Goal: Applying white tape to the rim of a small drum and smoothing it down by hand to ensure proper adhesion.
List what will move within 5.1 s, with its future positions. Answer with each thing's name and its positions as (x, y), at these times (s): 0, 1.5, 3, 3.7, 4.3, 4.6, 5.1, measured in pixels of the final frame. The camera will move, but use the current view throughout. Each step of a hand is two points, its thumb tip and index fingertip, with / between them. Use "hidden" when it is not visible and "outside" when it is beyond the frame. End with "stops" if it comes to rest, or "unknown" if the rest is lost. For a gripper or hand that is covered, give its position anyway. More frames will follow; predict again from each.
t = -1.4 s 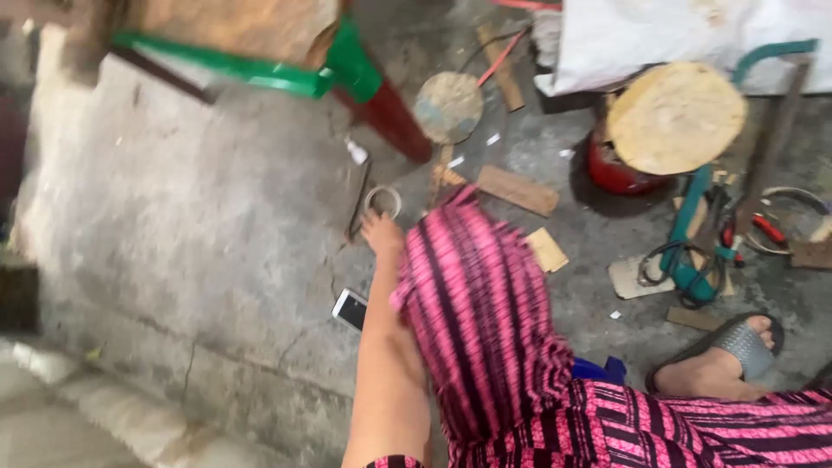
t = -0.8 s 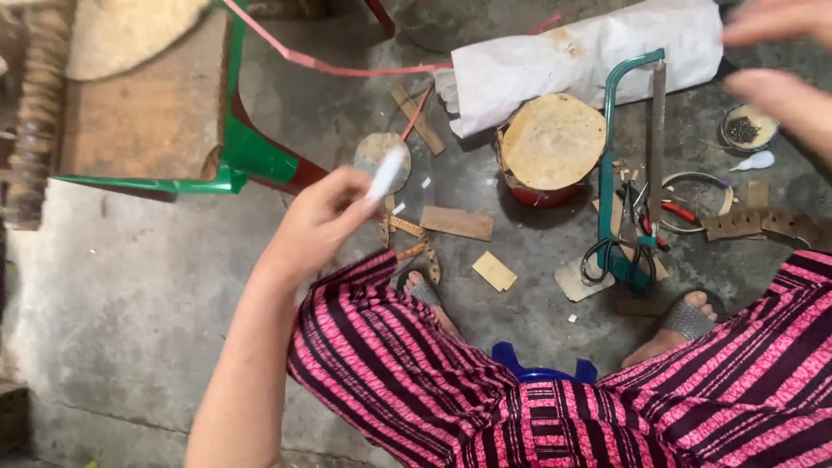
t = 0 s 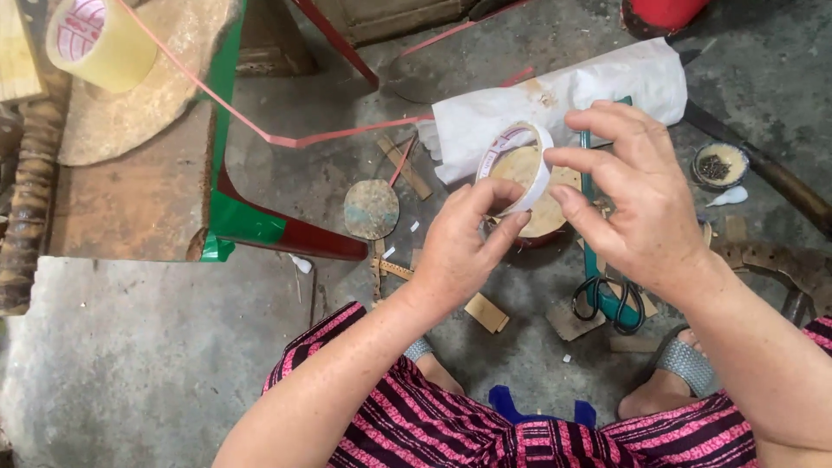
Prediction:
white tape roll: (515, 169) (489, 166) (466, 176) (466, 162) stops
left hand: (521, 223)/(519, 198) (508, 207)/(509, 187) (501, 162)/(494, 165) (507, 154)/(510, 154) (513, 162)/(511, 156) stops
right hand: (558, 191)/(552, 156) (540, 196)/(542, 184) (541, 159)/(547, 162) (545, 161)/(551, 165) (549, 159)/(554, 163) stops

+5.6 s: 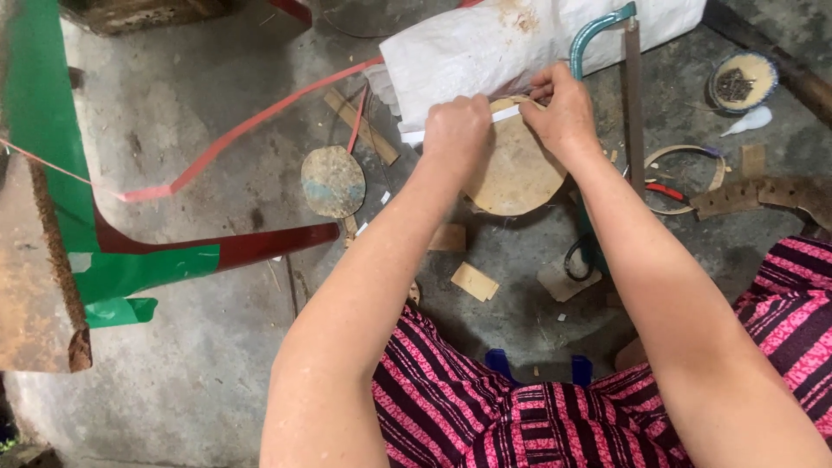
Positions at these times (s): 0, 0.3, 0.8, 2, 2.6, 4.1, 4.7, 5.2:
white tape roll: (419, 134) (410, 137) (400, 143) (395, 144) (393, 145) stops
black-handled scissors: (582, 255) (582, 255) (598, 230) (604, 235) (605, 248) (488, 251) (495, 242) (497, 246)
left hand: (479, 119)/(473, 117) (456, 114)/(460, 115) (458, 116)/(455, 118) (449, 120)/(449, 108) (452, 116)/(451, 108) (445, 117)/(446, 102) (453, 117)/(460, 102) (452, 117)/(460, 104)
right hand: (528, 106)/(537, 85) (614, 120)/(618, 119) (572, 246)/(593, 223) (587, 257)/(629, 214) (594, 245)/(607, 219) (530, 205)/(499, 200) (532, 202)/(503, 192) (534, 200)/(506, 190)

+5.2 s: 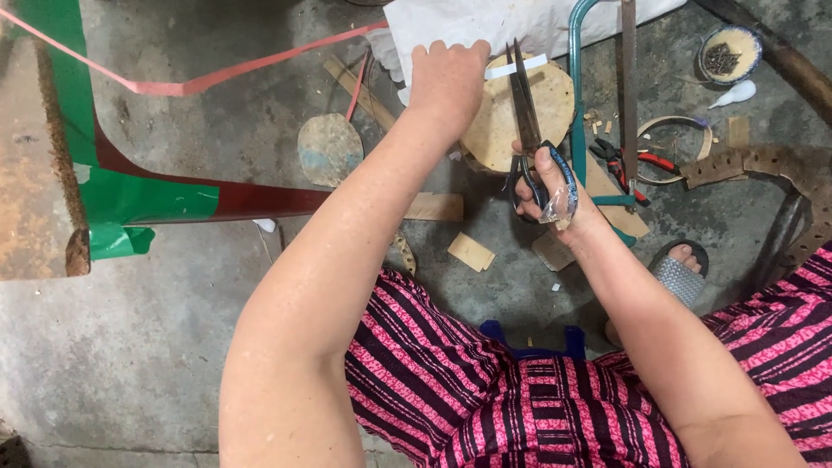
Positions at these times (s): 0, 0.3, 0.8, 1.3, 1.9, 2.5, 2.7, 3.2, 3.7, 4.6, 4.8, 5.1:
white tape roll: (404, 95) (404, 95) (402, 95) (400, 93) (405, 120) (373, 173) (372, 188) stops
black-handled scissors: (532, 140) (531, 141) (533, 140) (533, 140) (544, 128) (538, 137) (534, 137) (528, 142) (524, 159) (512, 209) (508, 234) (536, 231)
short cut piece of white tape: hidden hidden hidden hidden hidden hidden hidden (508, 78) (493, 72) (457, 58) (482, 75) (485, 83)
left hand: (464, 78)/(472, 64) (462, 80)/(471, 64) (462, 83)/(467, 61) (458, 90)/(461, 64) (394, 124)/(395, 122) (385, 189)/(383, 186) (385, 199)/(383, 196) (413, 101)/(409, 90) (501, 71)/(492, 76) (482, 57)/(478, 52) (471, 60)/(472, 60) (467, 76)/(473, 74)
right hand: (547, 146)/(515, 148) (546, 148)/(514, 146) (538, 150)/(517, 145) (526, 159)/(516, 149) (534, 158)/(542, 132) (521, 158)/(534, 129) (521, 160)/(535, 128) (516, 180)/(546, 134) (524, 186)/(545, 133) (519, 229)/(529, 169) (520, 253)/(517, 212) (552, 247)/(551, 212)

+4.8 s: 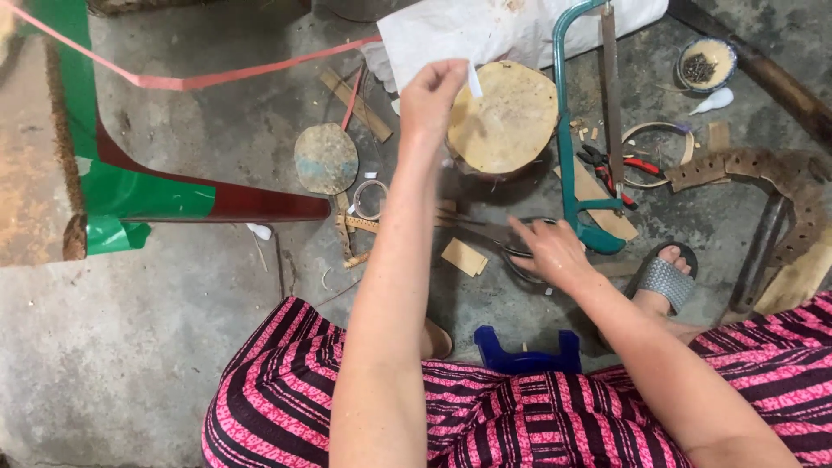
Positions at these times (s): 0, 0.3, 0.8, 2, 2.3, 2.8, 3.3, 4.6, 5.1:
black-handled scissors: (504, 237) (533, 236) (537, 228) stops
left hand: (463, 68)/(464, 68) (461, 84)/(467, 83) (460, 69)/(459, 70) (454, 85)/(457, 80) (466, 80)/(469, 76) (464, 83)/(467, 78) (432, 98)/(427, 76) (492, 117)/(491, 82) (494, 113)/(488, 80)
right hand: (517, 256)/(513, 216) (550, 251)/(548, 217) (545, 111)/(549, 106) (525, 89)/(528, 72) (494, 93)/(497, 86) (492, 90)/(493, 87) (510, 75)/(518, 75) stops

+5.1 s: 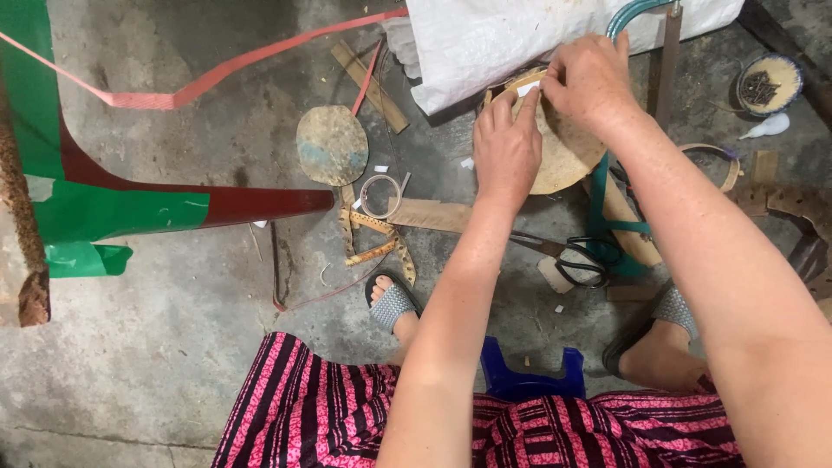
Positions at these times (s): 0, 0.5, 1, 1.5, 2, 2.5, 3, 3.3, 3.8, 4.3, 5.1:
round tan drum skin: (549, 134) (549, 134) (549, 134) (549, 134) (549, 134) (549, 134) (549, 134) (549, 134) (549, 134) (550, 134) (565, 142)
left hand: (530, 126)/(530, 88) (532, 126)/(529, 90) (530, 129)/(527, 94) (525, 128)/(513, 91) (528, 129)/(531, 91) (528, 132)/(533, 92) (529, 130)/(533, 92) (530, 129)/(534, 91) (528, 128)/(533, 90) (523, 112)/(522, 98) (535, 91)/(518, 91)
right hand: (552, 80)/(560, 81) (561, 70)/(565, 69) (556, 106)/(537, 86) (554, 111)/(542, 79) (565, 102)/(550, 79) (565, 98)/(547, 84) (564, 97)/(548, 82) (564, 96)/(549, 79) (566, 95)/(547, 78) (576, 84)/(565, 68) (568, 99)/(567, 81)

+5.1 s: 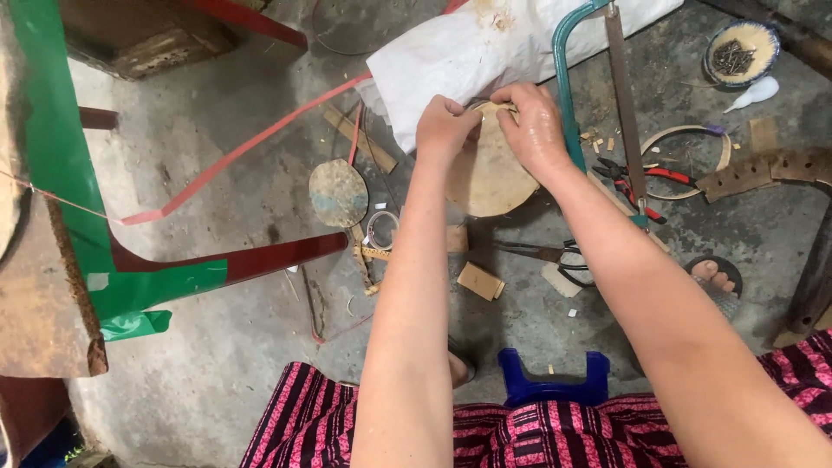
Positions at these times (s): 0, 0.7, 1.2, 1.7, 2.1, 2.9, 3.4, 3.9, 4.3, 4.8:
left hand: (475, 115)/(460, 118) (475, 119)/(462, 120) (477, 123)/(464, 121) (475, 123)/(464, 119) (478, 123)/(464, 119) (479, 124)/(465, 119) (477, 123)/(465, 119) (453, 157)/(445, 136) (464, 153)/(449, 132) (466, 155)/(450, 131)
right hand: (505, 116)/(496, 101) (505, 118)/(498, 102) (504, 119)/(497, 103) (504, 120)/(497, 104) (504, 119)/(496, 104) (505, 119)/(497, 105) (506, 118)/(498, 104) (501, 114)/(492, 100) (463, 128)/(458, 120) (479, 121)/(472, 116)

